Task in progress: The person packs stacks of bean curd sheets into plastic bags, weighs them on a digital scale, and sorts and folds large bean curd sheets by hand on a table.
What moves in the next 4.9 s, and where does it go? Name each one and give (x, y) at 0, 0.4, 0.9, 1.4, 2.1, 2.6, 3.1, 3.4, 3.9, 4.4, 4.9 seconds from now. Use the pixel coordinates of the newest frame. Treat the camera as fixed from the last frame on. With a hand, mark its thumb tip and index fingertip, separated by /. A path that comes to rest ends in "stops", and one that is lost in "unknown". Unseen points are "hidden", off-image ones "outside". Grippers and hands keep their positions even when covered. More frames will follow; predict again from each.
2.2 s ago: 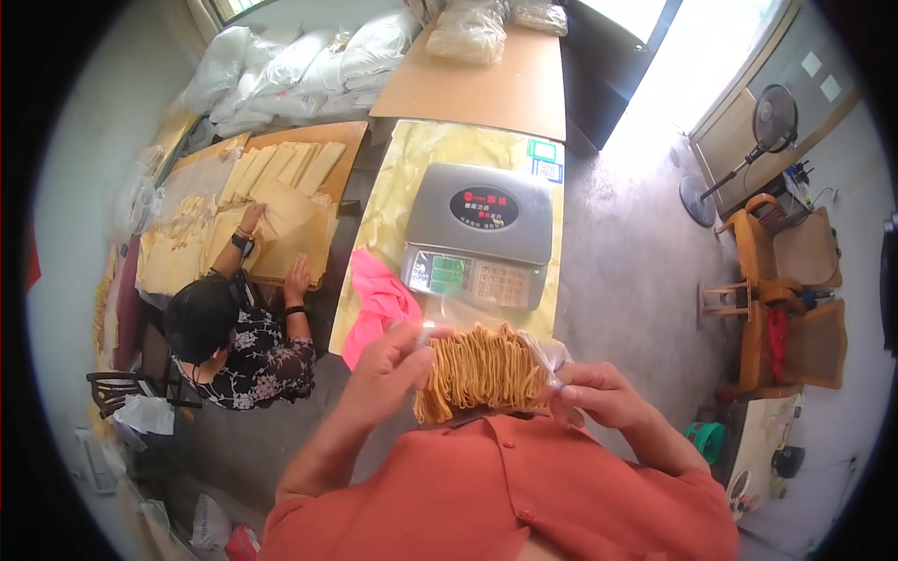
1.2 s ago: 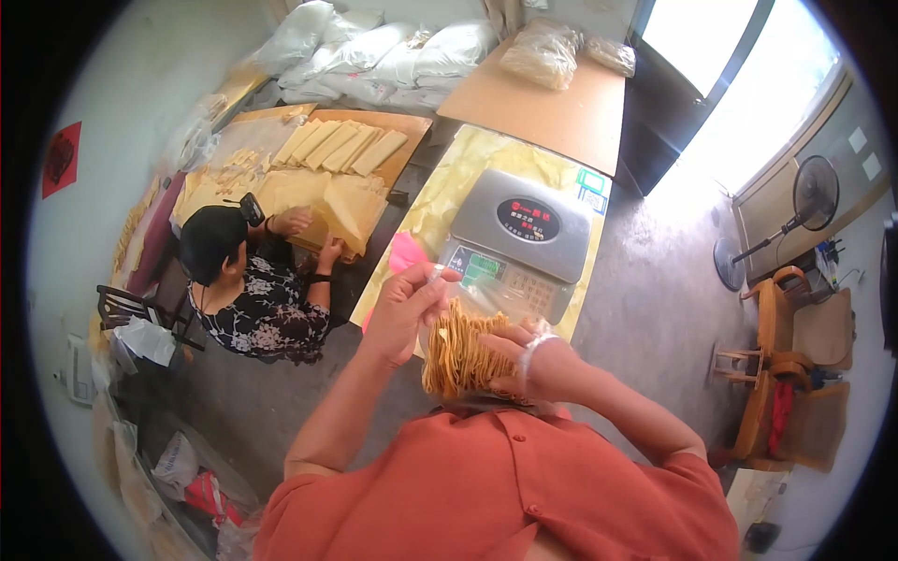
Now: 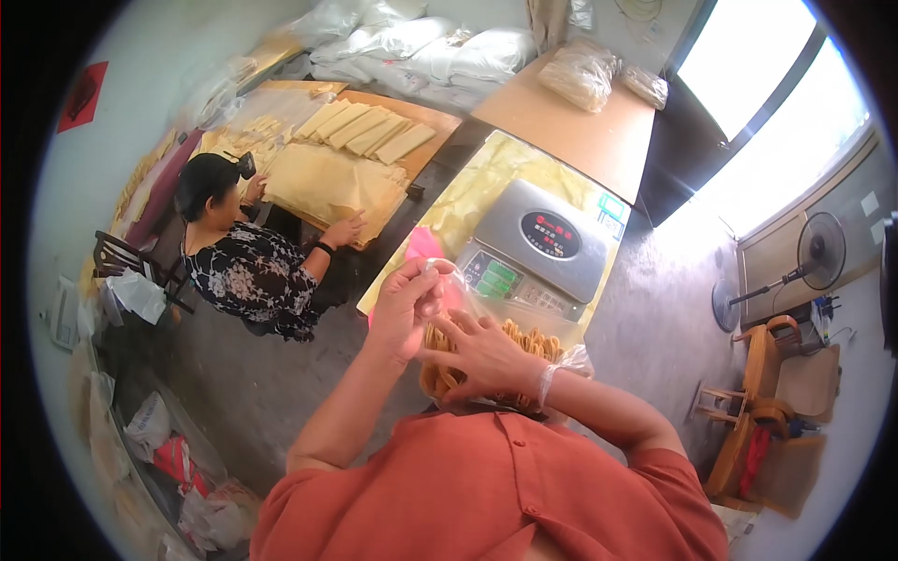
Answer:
bagged stack of folded bean curd sheets: (494, 362) (502, 366) (508, 379) (519, 373) (516, 379) (510, 382) (520, 375) (515, 362) (513, 357) (512, 348) (509, 348)
left hand: (435, 271)/(446, 268) (401, 309)/(410, 308) (401, 318)/(414, 310) (509, 384)/(528, 375) (519, 411)/(523, 388) (496, 415)/(493, 406) (507, 414)/(512, 405) (484, 415)/(490, 409) (517, 394)/(519, 392) (505, 383)/(510, 380) (537, 382)/(548, 379)
right hand: (450, 394)/(429, 351) (458, 384)/(456, 344) (540, 400)/(531, 401) (543, 407)/(542, 397) (518, 412)/(520, 400) (550, 395)/(552, 394) (548, 407)/(543, 408) (545, 396)/(551, 393) (549, 381)/(541, 384) (539, 368)/(525, 368) (544, 399)/(526, 385)

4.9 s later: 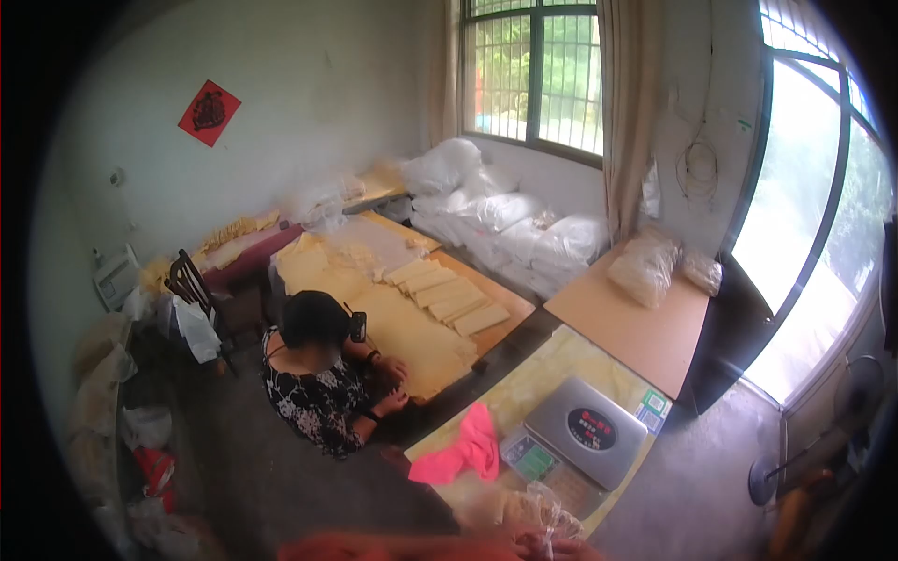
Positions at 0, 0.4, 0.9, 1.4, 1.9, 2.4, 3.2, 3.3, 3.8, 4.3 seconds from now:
bagged stack of folded bean curd sheets: (525, 516) (521, 515) (519, 515) (541, 518) (541, 525) (526, 525) (546, 487) (546, 488) (545, 495) (660, 533)
left hand: (542, 547)/(553, 546) (546, 546)/(558, 542) (537, 545)/(544, 539) (515, 548)/(515, 546) (503, 533)/(515, 514) (491, 535)/(511, 486) (504, 497)/(521, 459) (503, 495)/(518, 459) (515, 473)/(519, 476) (631, 539)/(634, 541)
right hand: (543, 559)/(531, 547) (545, 554)/(536, 548) (548, 548)/(554, 541) (565, 555)/(571, 549) (594, 537)/(597, 520) outside/(565, 530) (559, 524)/(592, 498) (559, 522)/(592, 500) (562, 524)/(587, 508) (688, 552)/(691, 527)

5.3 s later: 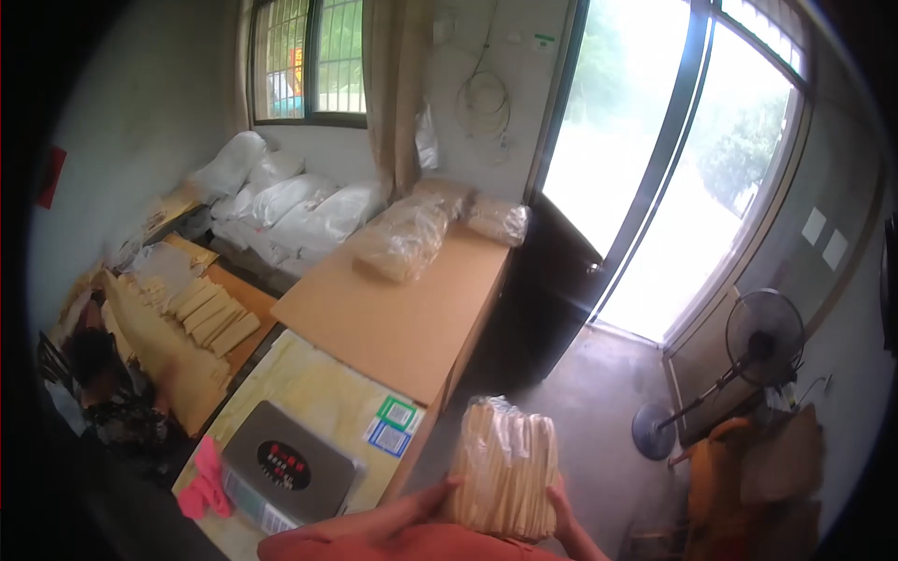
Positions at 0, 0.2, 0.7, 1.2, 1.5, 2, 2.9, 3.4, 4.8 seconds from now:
bagged stack of folded bean curd sheets: (505, 468) (499, 413) (478, 336) (428, 312) (429, 308) (422, 322) (419, 349) (416, 338) (443, 276)
clear plastic outer bag: hidden hidden hidden hidden hidden hidden (426, 151) (431, 146) (454, 208)
left hand: (469, 475)/(479, 484) (463, 419)/(472, 429) (457, 344)/(467, 356) (425, 336)/(425, 343) (438, 312)/(426, 314) (429, 316)/(430, 319) (421, 335)/(414, 343) (421, 327)/(415, 333) (447, 209)/(445, 212)
right hand: (552, 489)/(541, 464) (545, 418)/(534, 406) (512, 314)/(502, 309) (454, 281)/(446, 279) (456, 287)/(448, 280) (516, 114)/(507, 107) (427, 171)/(428, 171) (440, 157)/(441, 156) (485, 231)/(483, 232)

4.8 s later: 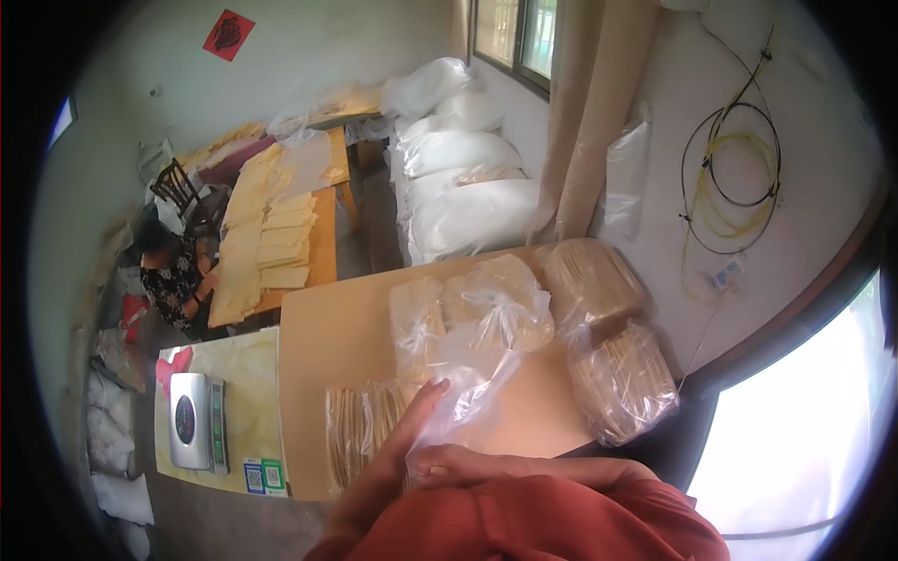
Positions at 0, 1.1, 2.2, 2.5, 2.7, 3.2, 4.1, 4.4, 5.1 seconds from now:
clear plastic outer bag: (460, 390) (372, 412) (366, 420) (379, 416) (382, 395) (403, 378) (387, 423) (409, 416) (379, 436)
left hand: (444, 383)/(455, 376) (334, 384)/(336, 372) (353, 421)/(344, 407) (369, 416)/(371, 413) (339, 421)/(340, 417) (302, 412)/(301, 412) (375, 450)/(386, 445) (362, 460)/(375, 454) (332, 475)/(332, 469)
right hand: (427, 483)/(428, 479) (437, 410)/(439, 415) (385, 415)/(390, 414) (389, 421)/(393, 415) (431, 390)/(433, 387) (504, 317)/(506, 321) (458, 368)/(455, 358) (483, 350)/(475, 345) (451, 437)/(435, 436)

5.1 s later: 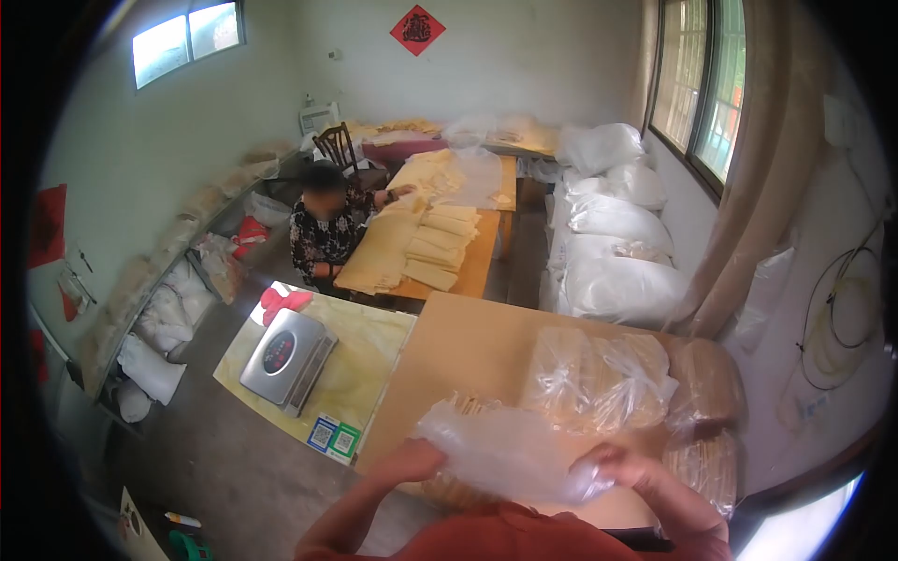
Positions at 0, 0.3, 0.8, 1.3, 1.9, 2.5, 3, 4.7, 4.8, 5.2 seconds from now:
clear plastic outer bag: (508, 452) (476, 464) (499, 436) (492, 431) (491, 415) (479, 438) (476, 447) (462, 453) (460, 452) (464, 465)
left hand: (430, 468)/(432, 463) (437, 437)/(442, 429) (435, 438)/(436, 435) (458, 425)/(457, 413) (457, 403)/(467, 414) (462, 410)/(473, 407) (433, 443)/(441, 436) (422, 519)/(419, 515) (420, 508)/(420, 505) (422, 538)/(418, 535)
right hand: (586, 471)/(569, 467) (541, 495)/(519, 490) (566, 475)/(565, 453) (520, 448)/(523, 448) (532, 422)/(516, 425) (532, 410)/(512, 410) (531, 449)/(512, 446) (515, 505)/(516, 498) (508, 509)/(511, 509) (528, 523)/(524, 523)

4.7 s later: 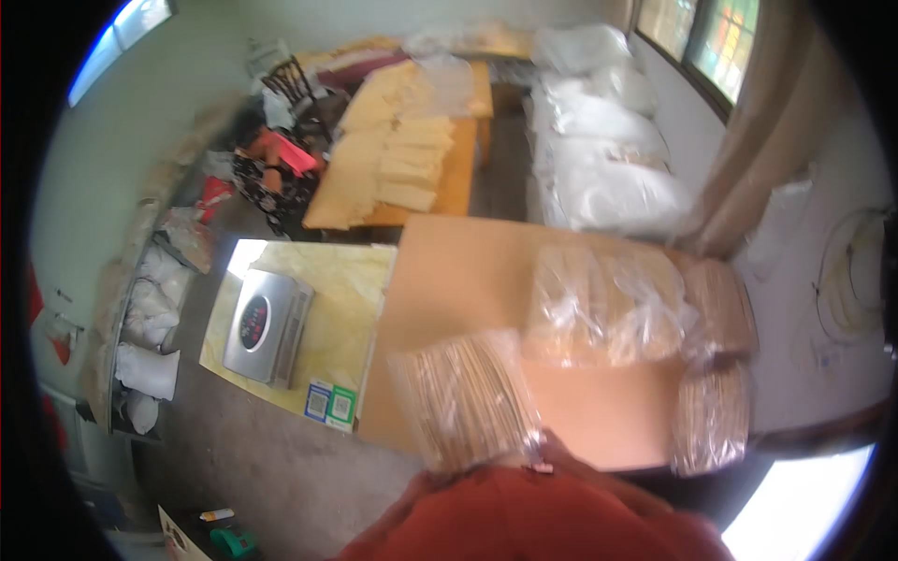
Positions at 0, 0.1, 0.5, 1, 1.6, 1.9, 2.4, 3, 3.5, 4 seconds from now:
bagged stack of folded bean curd sheets: (471, 401) (469, 400) (474, 414) (479, 418) (575, 428) (641, 426) (664, 411) (681, 407) (673, 406) (673, 406)
clear plastic outer bag: (467, 396) (465, 395) (472, 408) (476, 412) (573, 424) (638, 423) (660, 407) (679, 404) stops
left hand: (437, 480)/(434, 475) (433, 470)/(433, 466) (441, 499)/(436, 495) (423, 427)/(420, 417) (545, 454)/(542, 453) (626, 454)/(619, 456) (655, 429)/(644, 421) (574, 458)/(573, 449) (489, 465)/(487, 461) (315, 490)/(316, 486)
right hand: (531, 450)/(531, 442) (524, 454)/(527, 454) (547, 471)/(543, 470) (531, 408)/(527, 403) (613, 454)/(609, 444) (679, 435)/(672, 430) (701, 411)/(713, 400) (656, 392)/(668, 364) (525, 386)/(523, 372) (381, 486)/(374, 473)

